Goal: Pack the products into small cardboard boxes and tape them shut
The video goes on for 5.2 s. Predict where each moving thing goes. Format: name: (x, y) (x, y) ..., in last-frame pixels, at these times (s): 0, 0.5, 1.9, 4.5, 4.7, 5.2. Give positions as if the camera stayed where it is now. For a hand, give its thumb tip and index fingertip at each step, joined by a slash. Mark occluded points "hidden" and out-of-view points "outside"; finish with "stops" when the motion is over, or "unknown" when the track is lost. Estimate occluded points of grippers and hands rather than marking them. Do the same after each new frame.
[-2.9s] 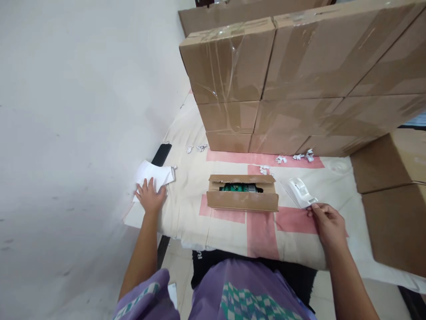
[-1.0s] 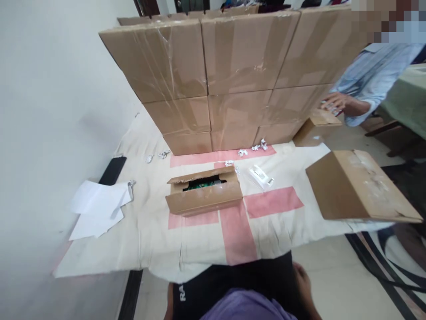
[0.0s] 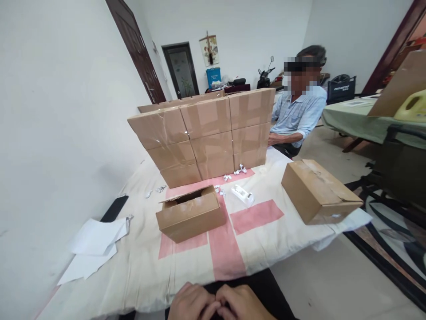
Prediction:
left hand: (216, 302)/(210, 308) (183, 304)/(184, 315) (189, 235)/(189, 232) (276, 301)/(270, 295) (276, 301)/(269, 295) (246, 225)/(240, 223)
right hand: (219, 310)/(216, 308) (226, 319)/outside (209, 226)/(211, 225) (230, 175)/(234, 178) (231, 174)/(233, 177) (232, 175)/(230, 174)

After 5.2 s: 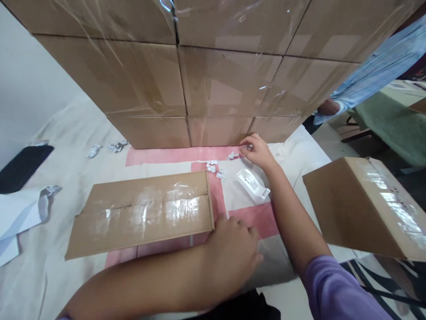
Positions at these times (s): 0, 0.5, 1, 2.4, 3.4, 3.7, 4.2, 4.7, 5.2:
crumpled white paper label: (232, 156) (232, 156) (225, 159) (231, 174) (221, 167) (225, 170) (231, 157) (233, 155) (230, 160)
right hand: (242, 150)/(239, 148) (230, 177)/(219, 178) (231, 164)/(220, 160) (233, 175)/(230, 177) (231, 169)/(223, 166) (235, 162)/(229, 163) (241, 152)/(232, 153) (243, 156)/(228, 149) (241, 160)/(231, 159)

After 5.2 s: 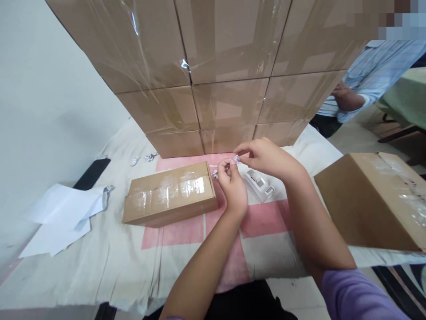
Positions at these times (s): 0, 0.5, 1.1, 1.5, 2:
crumpled white paper label: (234, 161) (225, 165) (208, 209) stops
left hand: (232, 161)/(234, 163) (231, 178)/(232, 175) (198, 187)/(194, 186) stops
right hand: (241, 158)/(233, 159) (227, 165)/(227, 172) (213, 207)/(211, 210) (209, 211)/(209, 214) (206, 217)/(216, 205)

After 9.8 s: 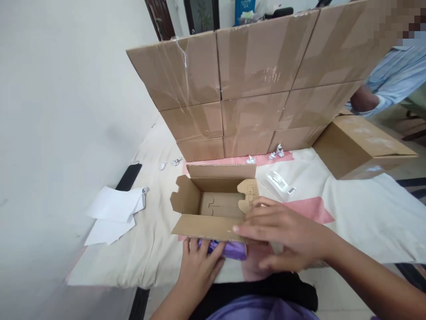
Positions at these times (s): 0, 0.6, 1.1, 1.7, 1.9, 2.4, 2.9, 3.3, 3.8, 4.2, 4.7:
small cardboard box with notched flaps: (216, 203) (222, 192) (240, 174) (214, 212) (212, 205) (209, 198) (209, 196) (215, 195) (218, 197) (214, 201) (214, 201)
purple tissue pack: (223, 249) (222, 262) (226, 224) (232, 175) (226, 181) (223, 185) (218, 191) stops
left hand: (221, 255)/(221, 240) (215, 275)/(220, 247) unknown
right hand: (258, 263)/(232, 232) (258, 221)/(246, 200) (260, 199)/(255, 195) (259, 206)/(251, 207) (261, 205)/(252, 206) (259, 205)/(250, 203) (247, 204)/(242, 189) (248, 196)/(255, 168) (256, 197)/(249, 191) (294, 170)/(287, 184) (282, 180)/(287, 189)

